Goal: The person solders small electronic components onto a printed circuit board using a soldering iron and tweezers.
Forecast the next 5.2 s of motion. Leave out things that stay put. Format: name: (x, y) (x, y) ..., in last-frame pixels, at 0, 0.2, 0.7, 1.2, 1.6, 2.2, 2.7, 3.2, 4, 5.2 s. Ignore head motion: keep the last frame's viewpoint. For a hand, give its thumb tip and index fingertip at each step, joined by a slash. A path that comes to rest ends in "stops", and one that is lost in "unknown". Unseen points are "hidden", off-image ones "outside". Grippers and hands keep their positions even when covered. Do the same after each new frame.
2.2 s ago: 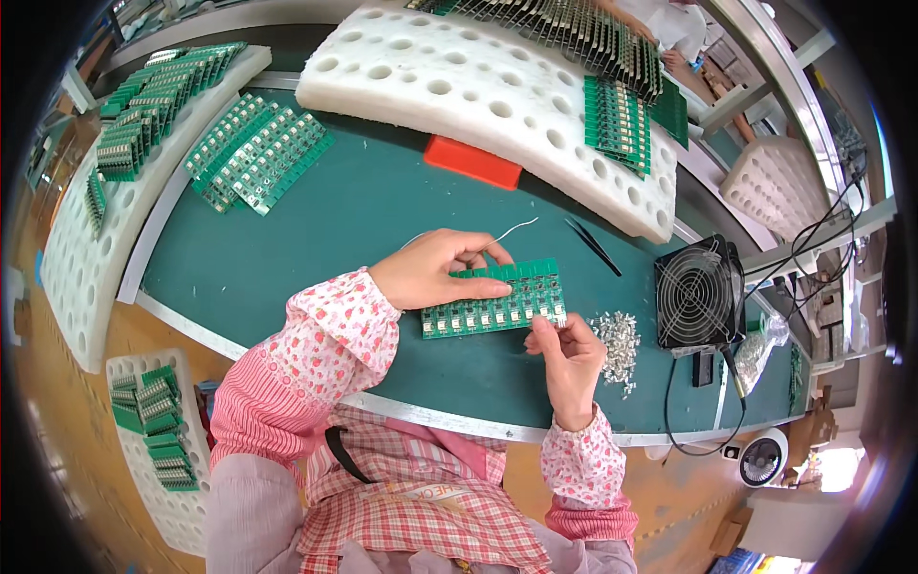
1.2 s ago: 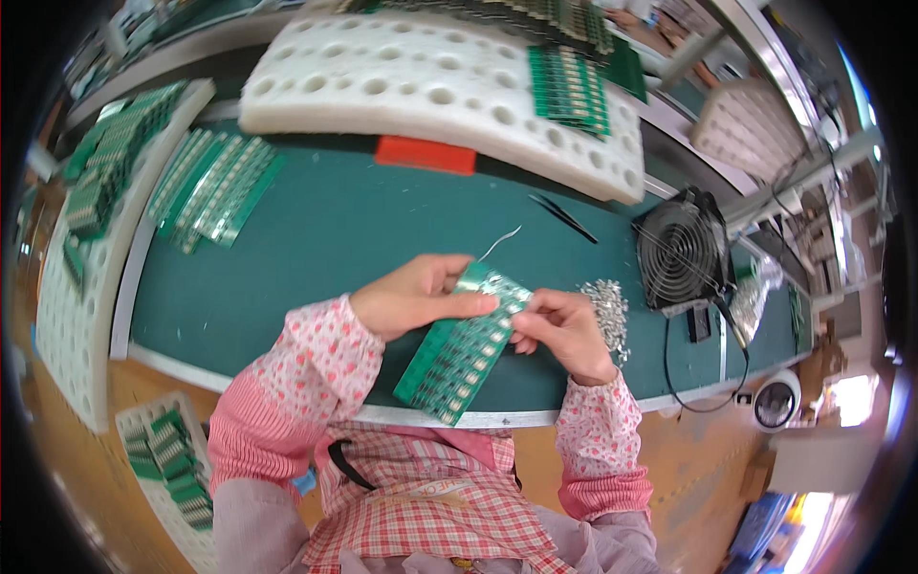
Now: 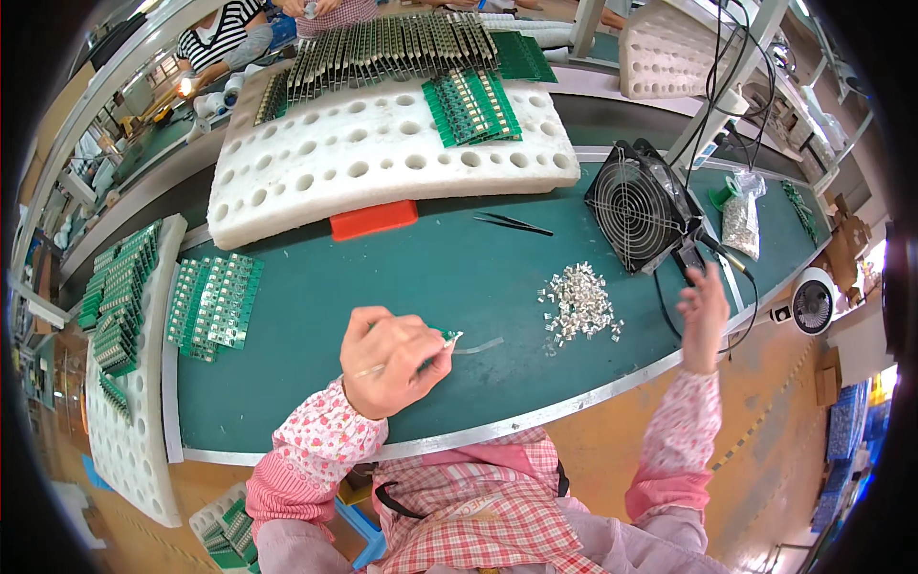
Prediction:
green circuit board panel: (448, 342) (405, 333) (407, 339) (408, 339) (409, 339) (409, 342) (408, 344) (408, 342) (408, 343) (402, 352)
soldering iron: (716, 247) (716, 247) (702, 322) (596, 410) (591, 411) (570, 381) (552, 381) (558, 374) (559, 367) (554, 296)
thin solder wire: (462, 350) (461, 381) (465, 389) (468, 389) (468, 389) (472, 392) (474, 394) (475, 392) (476, 395) (320, 323)
left hand: (440, 340)/(437, 344) (442, 359)/(447, 364) (449, 370)/(454, 373) (451, 372)/(455, 374) (452, 372)/(453, 376) (458, 375)/(450, 389) (461, 378)/(452, 389) (462, 377)/(454, 388) (463, 379)/(455, 389) (405, 312)/(392, 298)
right hand: (709, 269)/(700, 261) (736, 248)/(724, 244) (732, 321)/(710, 314) (622, 412)/(618, 405) (618, 415)/(617, 407) (564, 397)/(567, 383) (550, 392)/(544, 381) (557, 388)/(559, 377) (562, 382)/(561, 370) (549, 314)/(542, 300)

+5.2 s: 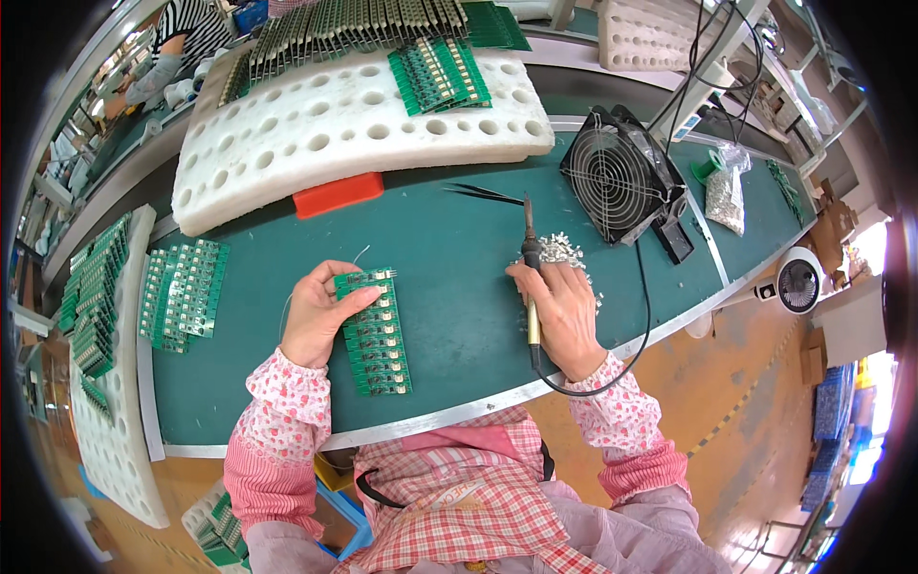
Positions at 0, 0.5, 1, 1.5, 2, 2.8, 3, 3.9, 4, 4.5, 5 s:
green circuit board panel: (373, 331) (387, 340) (402, 315) (396, 318) (407, 327) (412, 333) (415, 334) (408, 340) (398, 335) (411, 328) (407, 323)
soldering iron: (532, 270) (654, 330) (699, 224) stops
thin solder wire: (287, 304) (295, 312) (316, 299) (319, 288) (319, 297) (313, 312) (315, 313) (312, 307) (304, 305) (320, 299) (316, 300)
left hand: (374, 290)/(362, 275) (383, 302)/(372, 294) (385, 269)/(383, 261) (392, 263)/(395, 259) (410, 282)/(412, 276) (421, 298)/(419, 286) (425, 298)/(424, 289) (426, 305)/(411, 298) (416, 297)/(404, 291) (421, 303)/(411, 281) (419, 299)/(418, 282)
right hand: (528, 289)/(521, 274) (653, 339)/(657, 322) (712, 221)/(699, 220) (602, 273)/(606, 266) (533, 281)/(540, 274) (457, 298)/(452, 282) (456, 299)/(467, 271) (449, 297)/(457, 272) (480, 277)/(488, 254) (510, 279)/(510, 271) (525, 289)/(527, 289)

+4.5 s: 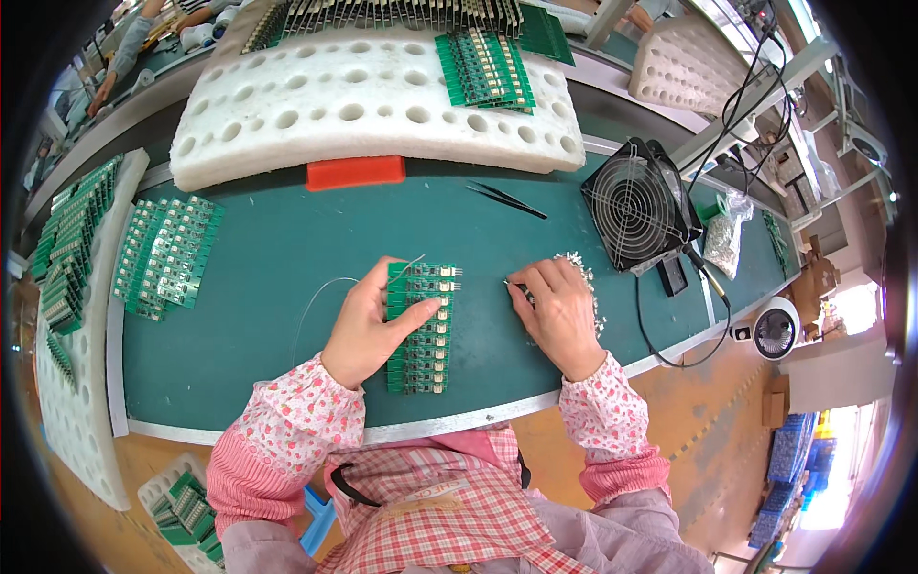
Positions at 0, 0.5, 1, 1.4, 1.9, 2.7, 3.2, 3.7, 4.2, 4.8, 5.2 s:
green circuit board panel: (420, 329) (417, 322) (416, 316) (412, 311) (415, 315) (421, 318) (414, 321) (418, 325) stops
small white component: hidden hidden hidden hidden (506, 281) (448, 291) (443, 294) (450, 301) (442, 301) hidden hidden
left hand: (435, 303)/(426, 278) (434, 300)/(432, 281) (426, 291)/(431, 279) (421, 282)/(427, 270) (426, 286)/(430, 274) (435, 302)/(432, 281) (435, 300)/(428, 278) (442, 306)/(436, 283) stops
right hand: (520, 290)/(522, 282) (532, 302)/(534, 302) (533, 292)/(532, 290) (535, 274)/(539, 266) (516, 285)/(518, 276) (461, 294)/(459, 290) (452, 300)/(458, 295) (458, 306)/(460, 302) (453, 306)/(459, 302) (546, 298)/(554, 290) (523, 296)/(533, 292)

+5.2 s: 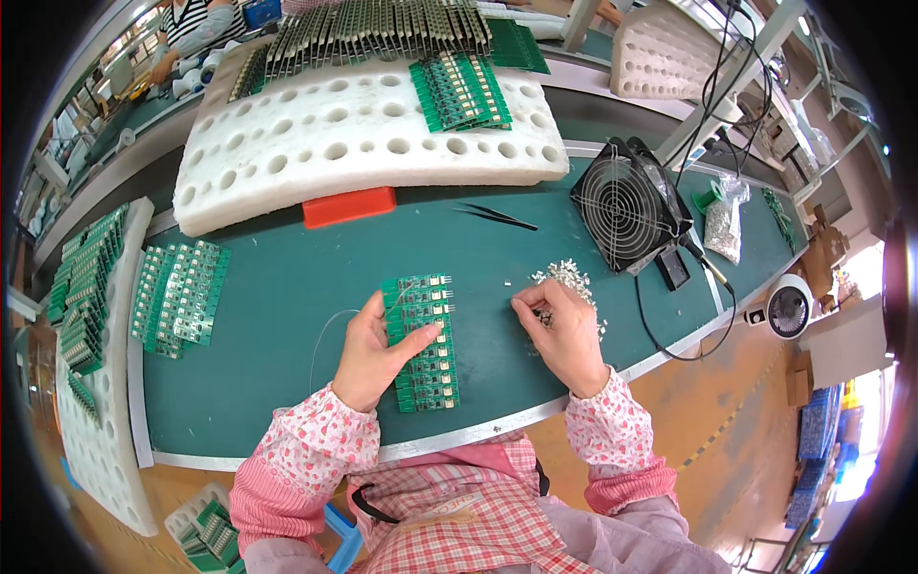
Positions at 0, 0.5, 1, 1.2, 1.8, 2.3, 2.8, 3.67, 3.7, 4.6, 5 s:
small white component: (512, 300) (475, 313) (458, 322) (457, 323) (445, 331) hidden hidden hidden hidden hidden hidden
small white component: hidden hidden hidden hidden hidden hidden (505, 284) (483, 318) (484, 317) (462, 329) (460, 335)
left hand: (437, 330)/(425, 294) (437, 325)/(427, 297) (443, 329)/(432, 296) (443, 330)/(431, 297) (444, 337)/(437, 319) (426, 321)/(426, 300) (428, 328)/(422, 304) (431, 335)/(430, 301) (432, 335)/(429, 301) (444, 341)/(443, 312) (448, 345)/(448, 317)
right hand: (520, 308)/(530, 303) (487, 317)/(479, 313) (468, 326)/(477, 293) (465, 326)/(475, 298) (456, 333)/(468, 306) (536, 299)/(538, 286) (517, 291)/(519, 281) (492, 314)/(474, 312) (493, 313)/(474, 311) (473, 332)/(475, 301) (471, 333)/(478, 299)

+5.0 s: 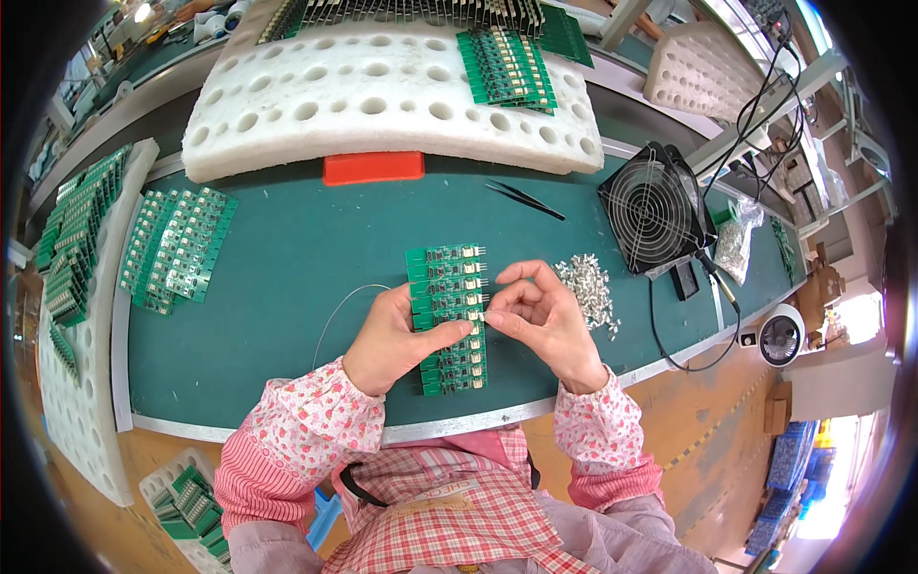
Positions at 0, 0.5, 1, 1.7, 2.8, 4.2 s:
small white component: hidden hidden hidden (551, 260) hidden (482, 321)
left hand: (469, 327)/(470, 297) (469, 326)/(470, 297) (471, 324)/(467, 300) (452, 301)/(455, 287) (471, 329)/(466, 285) (476, 331)/(473, 297)
right hand: (493, 317)/(501, 282) (491, 316)/(500, 285) (483, 319)/(494, 292) (562, 270)/(567, 261) (521, 317)/(515, 301) (492, 322)/(510, 304)

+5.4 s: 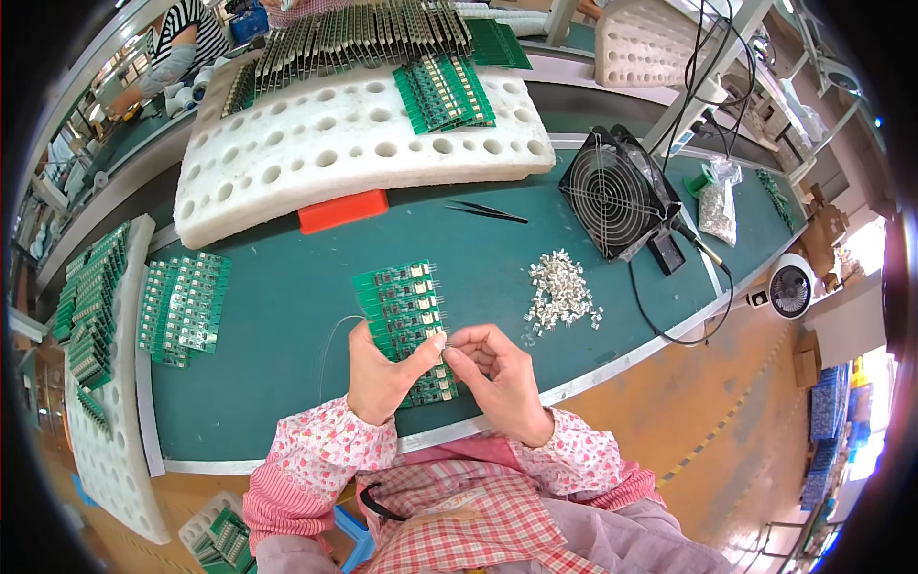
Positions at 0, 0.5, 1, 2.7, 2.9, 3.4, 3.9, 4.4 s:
green circuit board panel: (409, 330) (412, 328) (437, 379) (443, 366) (444, 366) (454, 387) stops
soldering iron: (691, 238) (691, 238) (691, 238) (555, 440) (556, 443) (584, 392) (554, 388) (564, 395)
thin solder wire: (340, 323) (332, 323) (370, 406) (391, 391) (392, 392) (407, 425) stops
left hand: (438, 338)/(430, 326) (443, 333)/(420, 305) (422, 371)/(423, 374) (428, 360)/(428, 362) (429, 361)/(428, 363) (441, 383)/(437, 395) (448, 390)/(440, 403) (450, 387)/(440, 403)
right hand: (449, 357)/(458, 338) (478, 352)/(483, 337) (712, 245)/(696, 244) (558, 448)/(559, 434) (558, 451)/(558, 435) (594, 397)/(592, 385) (555, 392)/(557, 381) (565, 397)/(567, 389)

